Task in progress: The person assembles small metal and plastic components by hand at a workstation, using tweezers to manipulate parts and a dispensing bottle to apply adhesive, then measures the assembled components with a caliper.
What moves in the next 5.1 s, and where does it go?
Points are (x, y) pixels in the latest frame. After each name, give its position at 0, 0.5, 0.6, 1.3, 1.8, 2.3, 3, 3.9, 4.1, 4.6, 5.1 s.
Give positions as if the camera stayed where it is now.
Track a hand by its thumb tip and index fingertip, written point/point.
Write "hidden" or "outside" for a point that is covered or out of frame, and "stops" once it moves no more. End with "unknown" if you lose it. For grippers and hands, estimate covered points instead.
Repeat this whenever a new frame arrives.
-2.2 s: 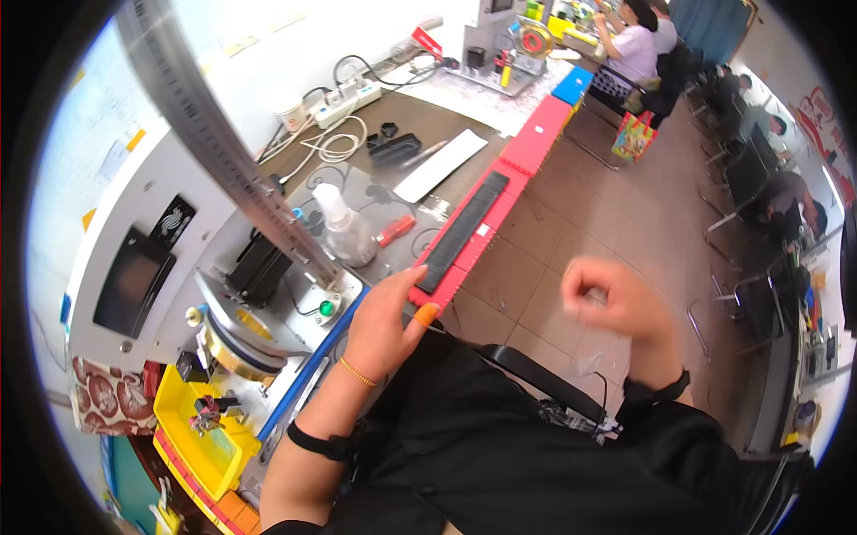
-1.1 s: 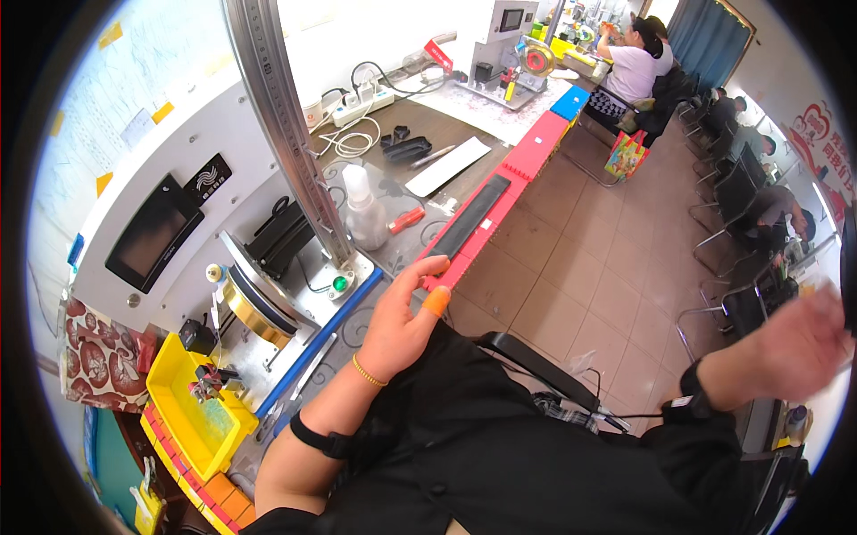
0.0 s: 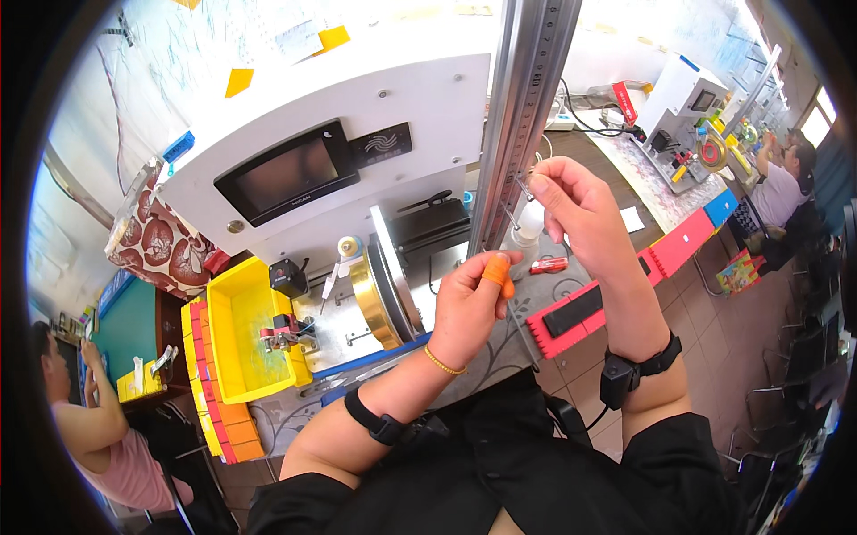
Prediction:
thin fishing line with hook: (517, 221) (507, 278) hidden hidden hidden (334, 358) hidden hidden hidden (364, 327) hidden
left hand: (502, 258)/(519, 260) (490, 314)/(501, 322) (485, 321)/(497, 329) (374, 307)/(386, 288) (378, 310)/(381, 304) (327, 361)/(320, 355) (355, 370)/(359, 361) (347, 316)/(358, 316) (348, 321)/(359, 310) (350, 327)/(360, 325) (337, 321)/(351, 313)
right hand: (536, 178)/(531, 184) (534, 228)/(523, 226) (519, 263)/(505, 262) (416, 297)/(412, 289) (429, 293)/(422, 294) (349, 361)/(341, 345) (329, 333)/(326, 325) (323, 315)/(319, 308) (326, 305)/(326, 303) (368, 336)/(353, 321) (339, 311)/(333, 310)

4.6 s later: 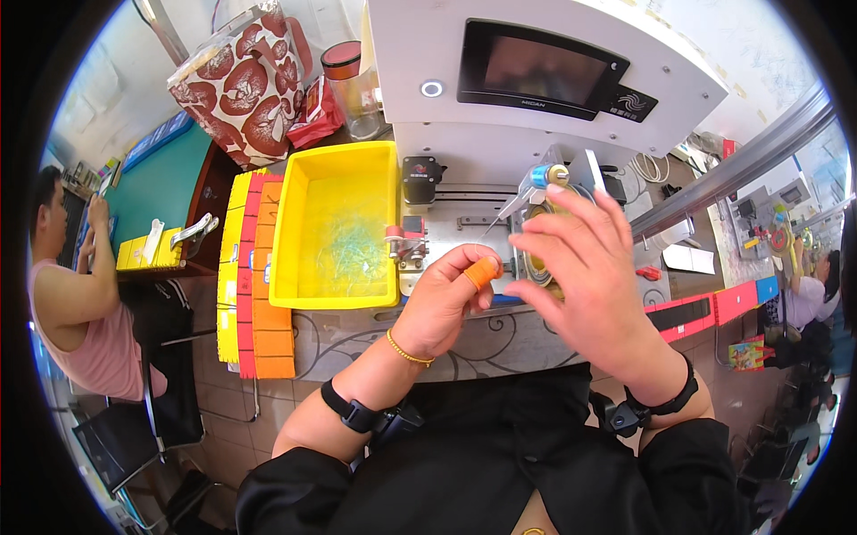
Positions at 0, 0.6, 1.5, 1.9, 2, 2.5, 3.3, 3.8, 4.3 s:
left hand: (489, 260)/(497, 262) (476, 248)/(488, 245) (397, 258)/(398, 265) (368, 263)/(368, 244) (358, 262)/(360, 237) (362, 253)/(369, 250) (371, 266)/(368, 271) (390, 269)/(383, 274) (392, 269)/(386, 272)
right hand: (530, 278)/(533, 257) (503, 239)/(506, 236) (563, 325)/(565, 322) (552, 322)/(555, 318) (550, 319)/(554, 316) (553, 317)/(556, 314) (557, 317)/(559, 312) (565, 317)/(565, 313) (565, 315)/(564, 312)

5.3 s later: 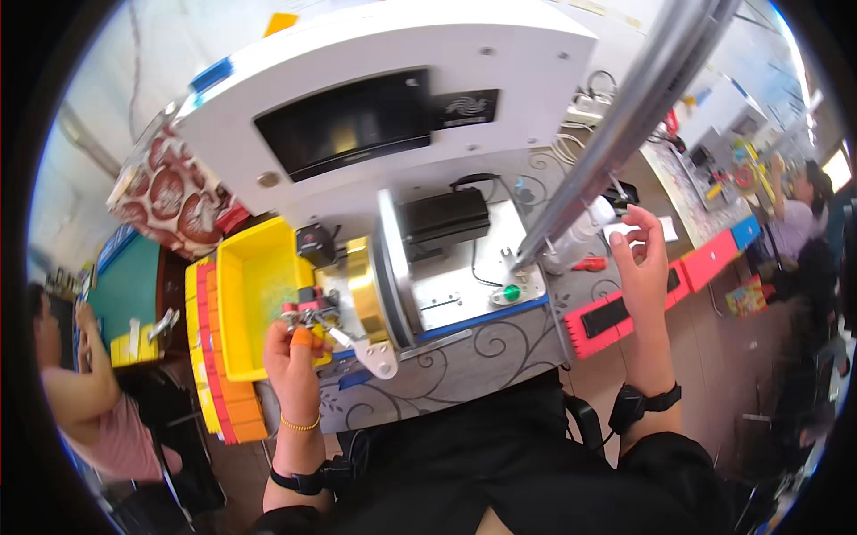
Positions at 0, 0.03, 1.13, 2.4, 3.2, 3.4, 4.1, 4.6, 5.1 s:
small white glue bottle with blue nozzle: (599, 214) (599, 214) (415, 197) (363, 246) (375, 244) (372, 244) (699, 253) (606, 217) (606, 217)
small steel ruler: (431, 346) (431, 346) (431, 346) (431, 346) (431, 346) (431, 346) (431, 346) (431, 346) (406, 352)
left hand: (302, 328)/(303, 333) (302, 327)/(305, 332) (352, 333)/(342, 329) (351, 335)/(341, 333) (350, 332)/(341, 332) (349, 332)/(340, 332) (333, 335)/(326, 334) (332, 333)/(326, 332) (329, 339)/(324, 335)
right hand: (614, 241)/(629, 217) (606, 236)/(621, 211) (379, 194)/(378, 177) (334, 273)/(345, 238) (354, 268)/(367, 232) (352, 268)/(365, 233) (703, 256)/(702, 225) (609, 240)/(625, 220) (434, 363)/(432, 356)

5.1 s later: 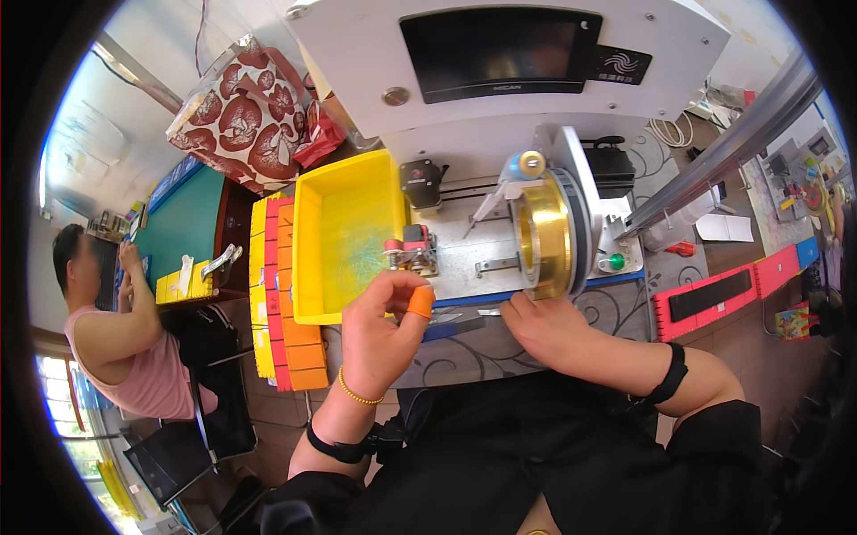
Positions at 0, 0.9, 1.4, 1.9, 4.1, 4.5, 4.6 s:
small steel ruler: (493, 313) (507, 336) (487, 314) (485, 313) (460, 310) stops
left hand: (422, 291)/(417, 286) (438, 223)/(437, 221) (435, 219)/(435, 220) (436, 217)/(436, 217) (298, 237)/(311, 220) (270, 230)/(305, 209) (267, 230)/(295, 206)
right hand: (519, 327)/(519, 320) (480, 312)/(471, 295) (461, 283)/(455, 270) (454, 277)/(447, 270) (460, 311)/(471, 306) stops

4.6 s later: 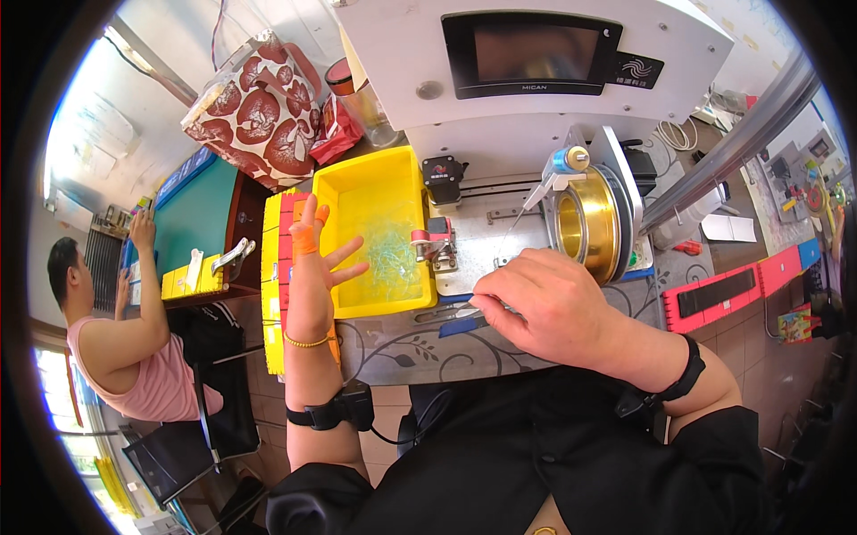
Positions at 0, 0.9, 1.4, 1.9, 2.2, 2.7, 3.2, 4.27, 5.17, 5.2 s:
thin fishing line with hook: hidden hidden hidden hidden hidden hidden (706, 199) (676, 248) (766, 294) (777, 315)
left hand: (289, 219)/(315, 199) (342, 240)/(316, 203) (328, 239)/(302, 206) (443, 277)/(434, 219) (435, 277)/(427, 222) (605, 343)/(616, 264) (694, 230)/(681, 197) (650, 290)/(650, 298) (651, 369)/(669, 336) (646, 362)/(665, 328)
right hand: (485, 301)/(499, 297) (481, 298)/(492, 293) (488, 282)/(490, 272) (474, 250)/(471, 233) (463, 244)/(465, 231) (731, 222)/(735, 211) (724, 180)/(716, 173) (706, 206)/(704, 203) (803, 303)/(802, 301) (813, 331)/(812, 329)

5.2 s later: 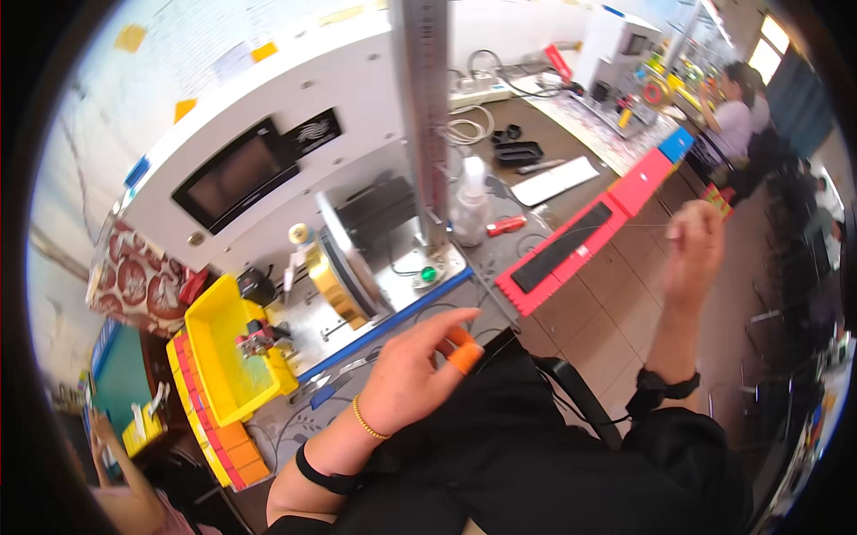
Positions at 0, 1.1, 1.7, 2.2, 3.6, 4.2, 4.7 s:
thin fishing line with hook: (632, 226) (578, 248) (574, 264) hidden hidden hidden hidden
left hand: (479, 354)/(482, 315) (518, 323)/(531, 279) (520, 320)/(532, 277) (519, 320)/(532, 278) (458, 218)/(479, 232) (454, 301)/(464, 313) (361, 357)/(352, 342)
right hand: (691, 211)/(688, 211) (613, 240)/(616, 241) (592, 266)/(596, 264) (618, 264)/(617, 268) (467, 132)/(469, 138) (479, 188)/(471, 192) (432, 241)/(422, 245)

